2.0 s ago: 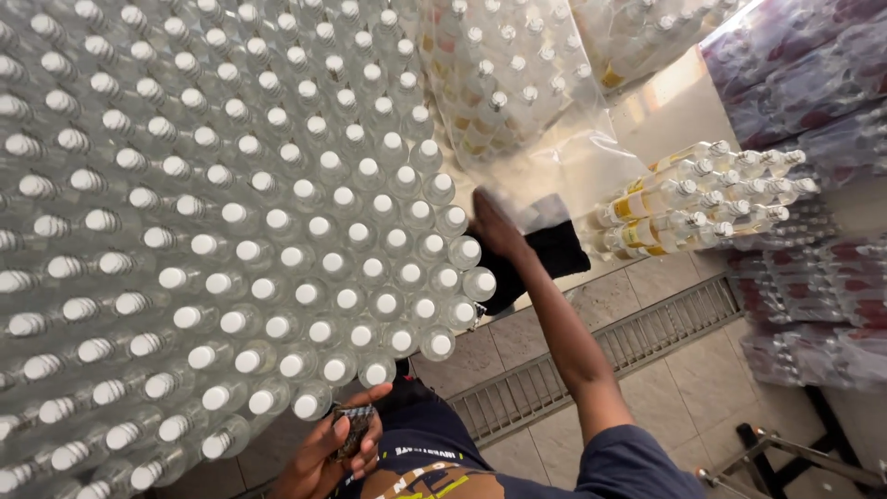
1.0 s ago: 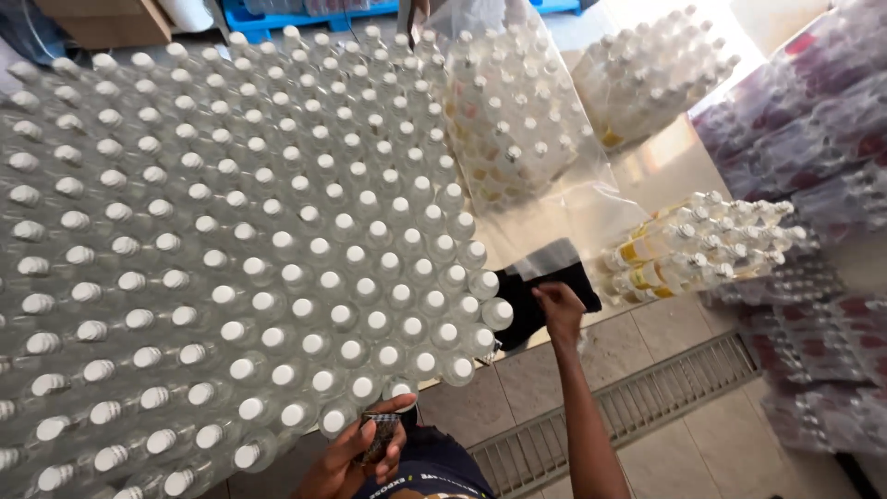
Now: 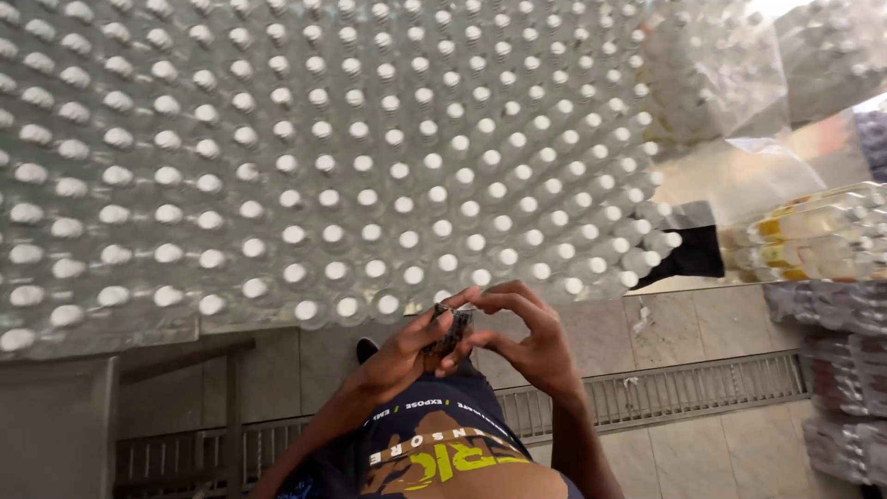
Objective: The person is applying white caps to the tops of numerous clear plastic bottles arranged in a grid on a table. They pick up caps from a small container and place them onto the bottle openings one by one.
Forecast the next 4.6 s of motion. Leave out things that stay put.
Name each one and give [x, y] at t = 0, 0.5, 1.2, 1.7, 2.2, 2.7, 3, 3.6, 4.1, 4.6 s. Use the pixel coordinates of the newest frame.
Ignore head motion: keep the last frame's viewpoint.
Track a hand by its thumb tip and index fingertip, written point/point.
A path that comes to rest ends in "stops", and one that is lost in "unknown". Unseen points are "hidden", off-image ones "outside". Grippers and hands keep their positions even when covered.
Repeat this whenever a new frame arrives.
stack of printed shrink seals: [452, 327] [397, 357] [377, 334] [367, 329] [374, 326] [405, 298] [425, 309] [413, 304] [397, 305] [391, 310]
left hand: [447, 315]/[475, 295] [404, 348]/[435, 331] [370, 312]/[399, 290] [359, 311]/[387, 288] [367, 302]/[398, 284] [397, 271]/[421, 253] [424, 280]/[453, 279] [406, 272]/[446, 272] [388, 277]/[422, 266] [383, 283]/[417, 275]
right hand: [464, 339]/[472, 298] [407, 357]/[407, 335] [435, 146]/[427, 140] [430, 163]/[431, 152] [426, 171]/[418, 155] [417, 277]/[410, 253] [427, 297]/[420, 279] [423, 284]/[418, 261] [437, 179]/[435, 169] [433, 204]/[434, 189]

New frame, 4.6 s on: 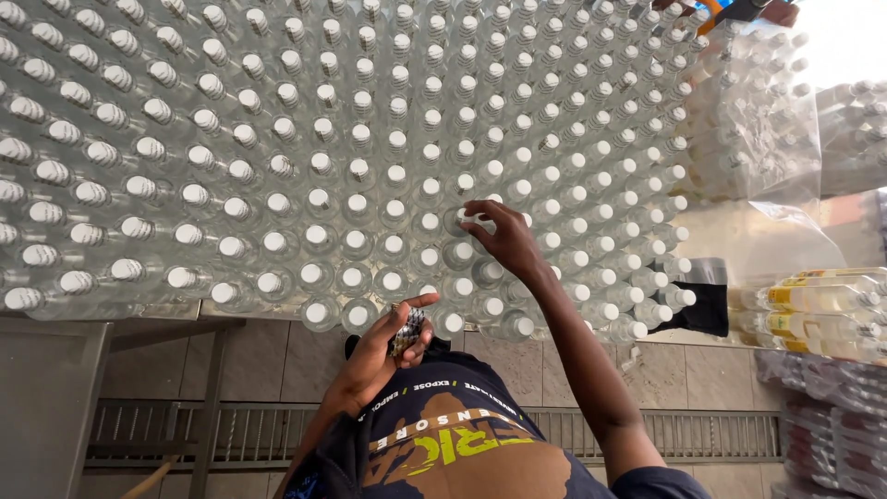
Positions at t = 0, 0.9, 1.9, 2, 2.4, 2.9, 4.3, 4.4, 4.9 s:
stack of printed shrink seals: [407, 330] [429, 338] [409, 339] [407, 341] [415, 338] [423, 334] [416, 335] stops
left hand: [405, 303]/[437, 297] [437, 308]/[459, 323] [408, 310]/[435, 299] [406, 310]/[433, 299] [417, 308]/[442, 300] [423, 307]/[447, 294] [416, 308]/[442, 300] stops
right hand: [463, 227]/[466, 212] [438, 323]/[435, 302] [467, 243]/[461, 234] [464, 252]/[464, 241] [459, 262]/[462, 242] [435, 313]/[439, 292] [458, 296]/[461, 281] [458, 296]/[464, 275] [457, 297]/[453, 276]

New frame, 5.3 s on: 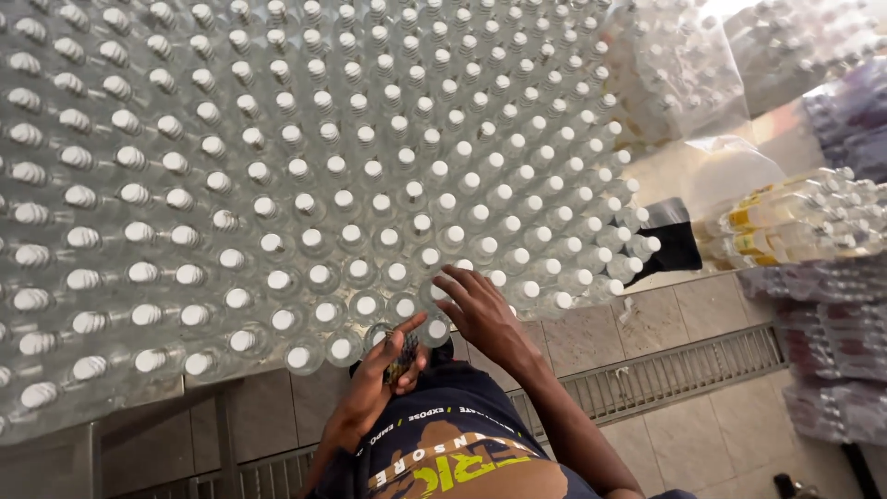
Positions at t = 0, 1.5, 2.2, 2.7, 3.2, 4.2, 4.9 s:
stack of printed shrink seals: [402, 360] [430, 390] [468, 360] [466, 350] stops
clear printed shrink seal: [463, 268] [477, 303] [477, 303] [470, 300] [468, 299] [473, 302] [477, 304]
left hand: [399, 332]/[427, 314] [437, 366]/[454, 348] [473, 347]/[468, 326] [472, 342]/[453, 307] [477, 335]/[452, 302] [476, 336]/[459, 304] [471, 339]/[457, 307]
right hand: [438, 305]/[434, 282] [480, 296]/[471, 288] [477, 294]/[471, 288] [471, 293]/[463, 286] [470, 290]/[463, 283] [473, 314]/[477, 308] [475, 314]/[467, 294]

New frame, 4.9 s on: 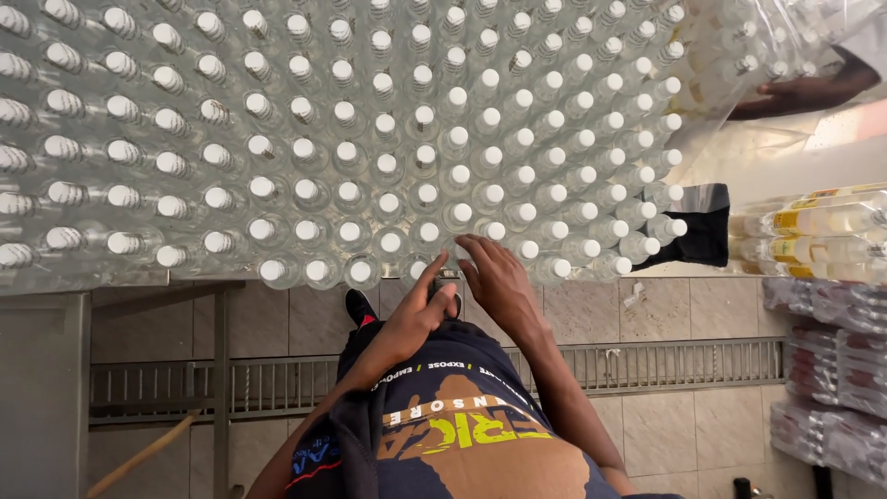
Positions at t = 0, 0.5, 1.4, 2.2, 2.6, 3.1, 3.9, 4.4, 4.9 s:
stack of printed shrink seals: [443, 292] [427, 312] [475, 326] [476, 323] [485, 303] [459, 309] [458, 304] [438, 311] [444, 304]
clear printed shrink seal: [462, 252] [463, 255] [532, 239] stops
clear printed shrink seal: hidden hidden hidden [528, 261] [518, 259] [475, 253] stops
left hand: [449, 287]/[443, 252] [433, 291]/[451, 273] [493, 314]/[502, 292] [480, 300]/[481, 278] [493, 295]/[487, 262] [472, 296]/[485, 282] [457, 277]/[482, 271] [428, 285]/[445, 265] [437, 278]/[455, 257]
right hand: [459, 263]/[454, 240] [460, 267]/[455, 244] [481, 329]/[482, 306] [507, 265]/[500, 254] [498, 280]/[508, 265] [495, 280]/[510, 254] [469, 278]/[466, 261] [465, 199]/[450, 189] [471, 194]/[458, 186]

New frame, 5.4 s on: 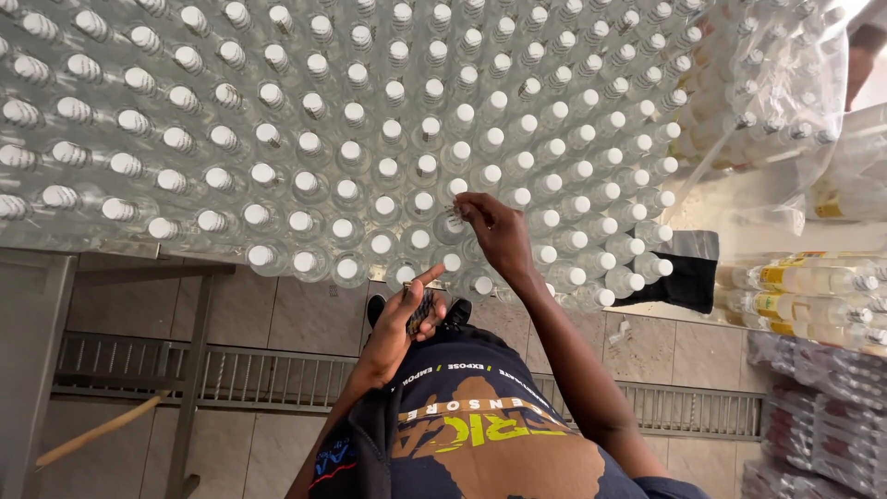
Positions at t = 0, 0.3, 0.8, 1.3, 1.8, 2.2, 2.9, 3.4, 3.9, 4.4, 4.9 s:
stack of printed shrink seals: [421, 310] [425, 310] [424, 303] [423, 300] [419, 301] [425, 300] [443, 304] [489, 298] [427, 285] [399, 268] [418, 253]
left hand: [416, 282]/[439, 266] [420, 281]/[443, 266] [417, 275]/[440, 260] [418, 273]/[442, 260] [415, 273]/[439, 259] [418, 274]/[443, 260] [445, 279]/[467, 276] [487, 269]/[511, 268] [410, 258]/[440, 245] [387, 237]/[427, 234] [414, 232]/[442, 221]
right hand: [467, 206]/[457, 197] [465, 203]/[457, 194] [469, 220]/[459, 212] [456, 226]/[460, 218] [457, 227]/[455, 222] [455, 233]/[456, 229] [455, 293]/[457, 274] [502, 269]/[499, 253] [460, 168]/[450, 163] [456, 193]/[457, 180] [454, 197]/[449, 175]

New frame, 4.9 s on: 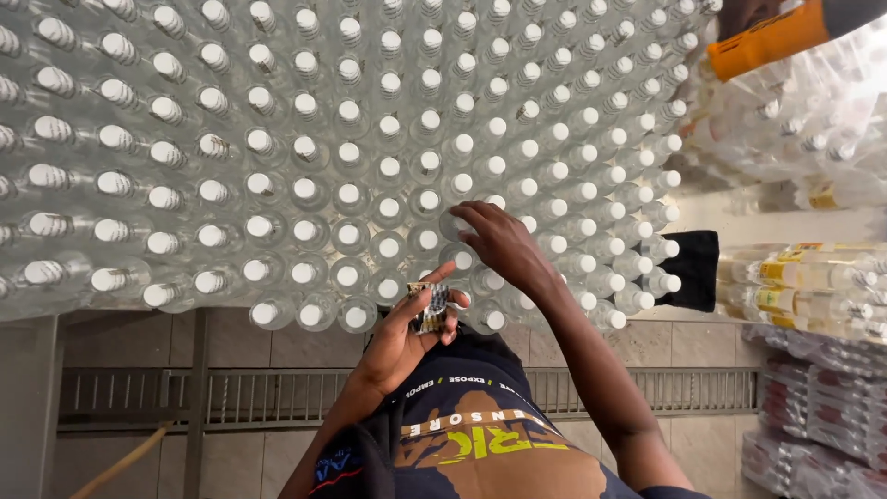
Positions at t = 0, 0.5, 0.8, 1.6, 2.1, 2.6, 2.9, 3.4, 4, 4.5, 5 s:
stack of printed shrink seals: [431, 306] [461, 305] [448, 295] [435, 299] [436, 297] [438, 294] [438, 293] [440, 292] [448, 278] [453, 281] [436, 286]
clear printed shrink seal: hidden hidden [467, 239] [455, 168] [456, 166] [455, 167] [464, 168] [466, 180] stops
clear printed shrink seal: hidden hidden hidden hidden hidden hidden hidden hidden hidden [466, 265] [458, 133]
left hand: [427, 289]/[451, 267] [461, 291]/[486, 297] [446, 279]/[462, 259] [433, 282]/[452, 260] [433, 279]/[452, 260] [435, 277]/[454, 258] [438, 274]/[455, 253] [440, 272]/[458, 252] [440, 266]/[461, 247] [455, 271]/[478, 263] [435, 277]/[451, 253]
right hand: [461, 238]/[454, 215] [471, 293]/[471, 277] [476, 239]/[471, 229] [455, 163]/[447, 154] [467, 163]/[460, 155] [465, 160]/[457, 152] [478, 165]/[469, 158] [466, 192]/[468, 170] [462, 207]/[459, 183] [468, 264]/[468, 251] [465, 122]/[456, 115]

